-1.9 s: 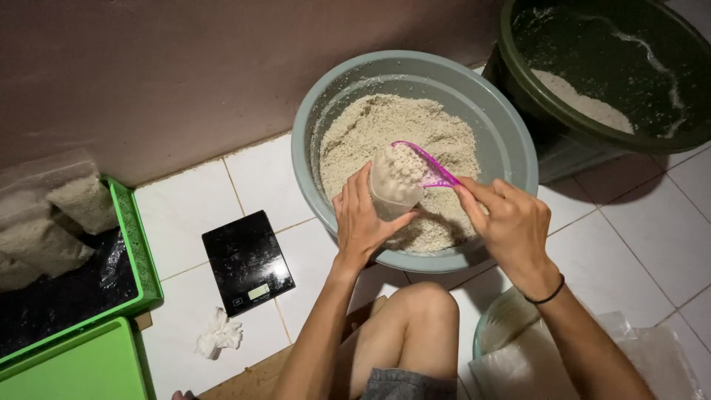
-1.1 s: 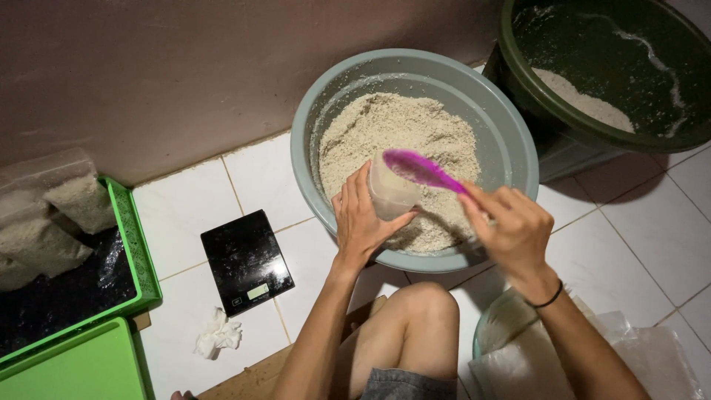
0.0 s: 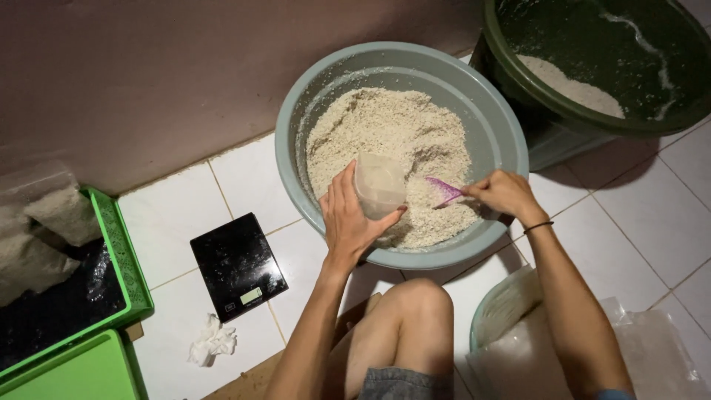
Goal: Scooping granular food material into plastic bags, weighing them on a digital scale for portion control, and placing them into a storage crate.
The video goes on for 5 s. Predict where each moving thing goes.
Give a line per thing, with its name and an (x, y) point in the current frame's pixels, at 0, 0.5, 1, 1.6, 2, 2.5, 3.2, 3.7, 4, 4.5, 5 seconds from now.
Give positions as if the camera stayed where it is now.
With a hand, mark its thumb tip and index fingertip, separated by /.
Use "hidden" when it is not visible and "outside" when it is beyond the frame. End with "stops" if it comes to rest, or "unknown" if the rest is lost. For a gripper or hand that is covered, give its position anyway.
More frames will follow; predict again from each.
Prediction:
purple plastic scoop: (452, 192) (461, 173) (431, 167) (425, 173) (418, 177) (469, 150) (456, 187) (462, 171) (459, 156) (430, 166) (425, 167)
right hand: (460, 191)/(468, 199) (484, 175)/(489, 191) (459, 176)/(456, 175) (447, 189)/(447, 184) (438, 199)/(439, 189) (484, 158)/(490, 157) (465, 185)/(472, 196) (479, 172)/(484, 188) (482, 162)/(480, 169) (455, 177)/(454, 176) (448, 182)/(453, 180)

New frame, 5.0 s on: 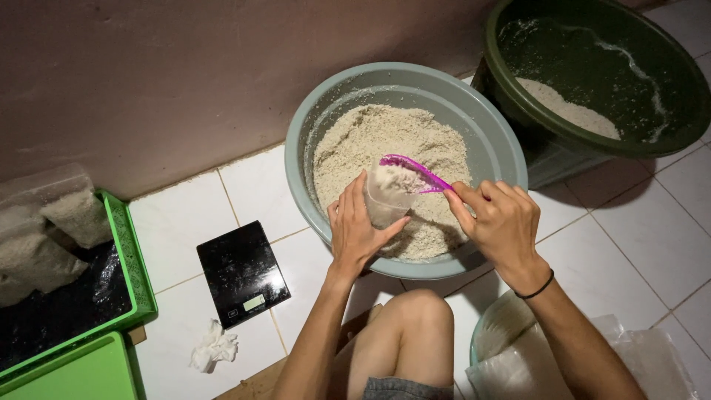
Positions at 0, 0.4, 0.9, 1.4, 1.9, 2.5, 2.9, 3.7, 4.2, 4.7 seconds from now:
purple plastic scoop: (429, 179) (426, 185) (466, 167) (448, 192) (455, 203) (455, 166) (432, 179) (427, 182) (444, 166) (457, 214)
left hand: (409, 221)/(365, 172) (409, 221)/(364, 173) (407, 221)/(363, 172) (404, 221)/(362, 172) (403, 223)/(363, 174) (403, 222)/(364, 173) (404, 222)/(364, 173) (404, 223)/(364, 173) (404, 223)/(362, 174) (356, 186)/(360, 169)
right hand: (450, 193)/(455, 192) (447, 201)/(449, 194) (477, 173)/(484, 176) (459, 191)/(467, 205) (467, 201)/(477, 217) (483, 180)/(479, 177) (459, 192)/(454, 189) (447, 201)/(451, 198) (470, 190)/(474, 188) (400, 223)/(403, 210)

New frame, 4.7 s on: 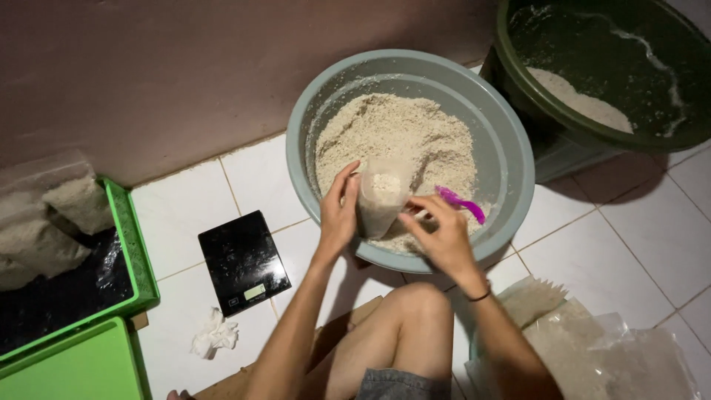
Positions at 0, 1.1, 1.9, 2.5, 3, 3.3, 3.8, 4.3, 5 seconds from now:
purple plastic scoop: (460, 202) (460, 202) (460, 202) (460, 202) (460, 202) (453, 209) (463, 195) (449, 188) (457, 206)
clear plastic bag of grain: (383, 197) (375, 197) (366, 203) (366, 203) (366, 203) (373, 202) (384, 201) (379, 207) (386, 199)
gray-blue basin of grain: (411, 160) (411, 160) (408, 161) (406, 169) (406, 177) stops
left hand: (356, 179)/(360, 161) (352, 183)/(353, 181) (320, 208)/(317, 213) (320, 218)/(321, 227) (345, 238)/(294, 195) (408, 224)/(336, 177) (394, 229)/(378, 172) (386, 239)/(360, 186) (390, 237)/(363, 171)
right hand: (401, 217)/(404, 203) (403, 197)/(399, 201) (496, 235)/(523, 238) (489, 245)/(488, 257) (518, 242)/(537, 239) (461, 210)/(474, 214) (476, 199)/(479, 196) (459, 194)/(463, 200) (472, 204)/(474, 214)

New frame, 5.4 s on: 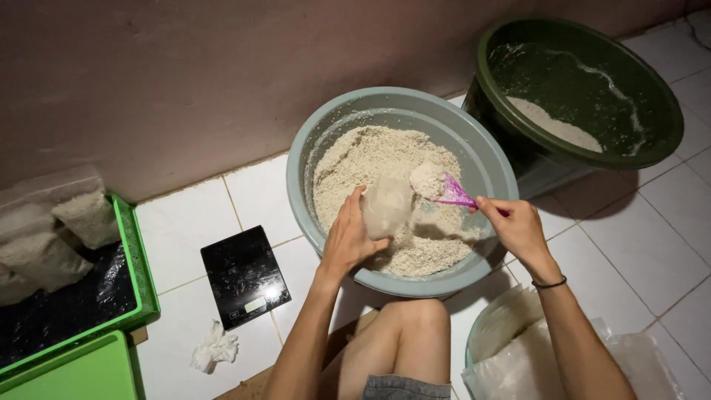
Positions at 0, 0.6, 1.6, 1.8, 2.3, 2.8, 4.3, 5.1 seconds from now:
purple plastic scoop: (454, 194) (435, 193) (448, 181) (460, 185) (439, 203) (448, 224) (445, 200) (454, 227)
left hand: (388, 245)/(365, 185) (393, 241)/(366, 187) (392, 245)/(364, 189) (392, 244)/(366, 189) (393, 238)/(361, 189) (391, 239)/(359, 189) (401, 240)/(370, 189) (358, 200)/(358, 198)
right hand: (478, 203)/(475, 210) (458, 207)/(457, 211) (467, 202)/(469, 201) (474, 195)/(481, 197) (449, 204)/(450, 209) (463, 222)/(459, 224) (460, 213)/(464, 216) (404, 215)/(406, 216)

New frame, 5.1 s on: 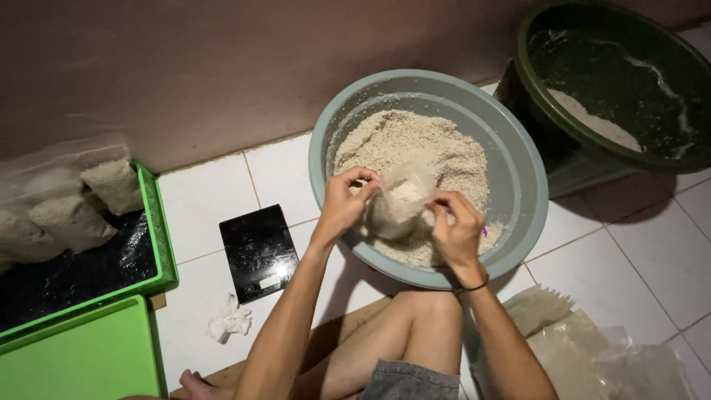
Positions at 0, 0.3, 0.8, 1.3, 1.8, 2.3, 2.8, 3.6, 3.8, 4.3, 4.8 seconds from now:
clear plastic bag of grain: (399, 202) (394, 207) (396, 206) (393, 204) (314, 179) (253, 236) (253, 237) (267, 235) (267, 235) (267, 235) (262, 239)
left hand: (381, 185)/(381, 182) (370, 193)/(371, 197) (367, 195)/(369, 200) (373, 199)/(371, 199) (274, 183)/(272, 185) (226, 246)/(228, 243) (231, 252)/(229, 243) (216, 274)/(219, 267) (218, 274)/(221, 266) (225, 259)/(201, 238) (226, 251)/(226, 248)
right hand: (427, 203)/(429, 204) (426, 203)/(422, 207) (428, 201)/(425, 205) (424, 199)/(419, 205) (345, 161)/(345, 171) (275, 222)/(268, 223) (274, 227)/(271, 219) (314, 244)/(307, 241) (313, 245)/(304, 242) (276, 238)/(276, 215) (276, 229)/(272, 227)

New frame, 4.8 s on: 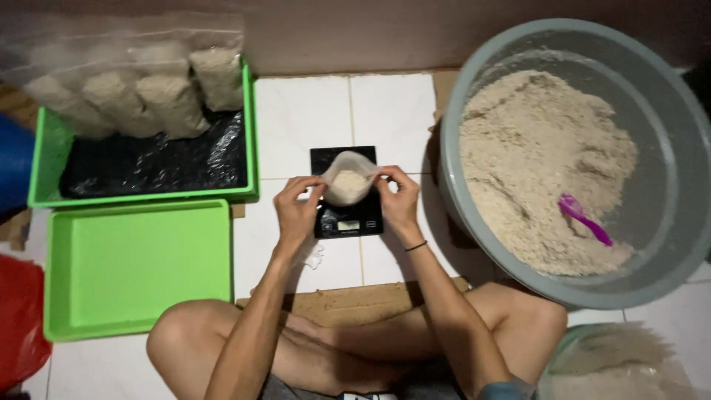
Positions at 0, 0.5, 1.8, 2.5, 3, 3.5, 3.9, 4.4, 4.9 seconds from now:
purple plastic scoop: (583, 219) (583, 219) (579, 210) (699, 185) (603, 194) (593, 198) (592, 197) (640, 183) (630, 232)
clear plastic bag of grain: (349, 180) (446, 139) (525, 186) (532, 186) (526, 188) (529, 191) (533, 194) (534, 191) (536, 190)
left hand: (323, 186)/(325, 183) (431, 137)/(430, 142) (523, 230)/(528, 159) (528, 225)/(529, 163) (509, 217)/(521, 169) (519, 214)/(528, 168) (519, 208)/(534, 170) stops
right hand: (375, 176)/(373, 173) (504, 155)/(507, 161) (610, 212)/(607, 219) outside (632, 205)/(644, 214) (635, 209)/(628, 213) (640, 199)/(625, 196) (696, 193)/(679, 194) (650, 253)/(650, 247)

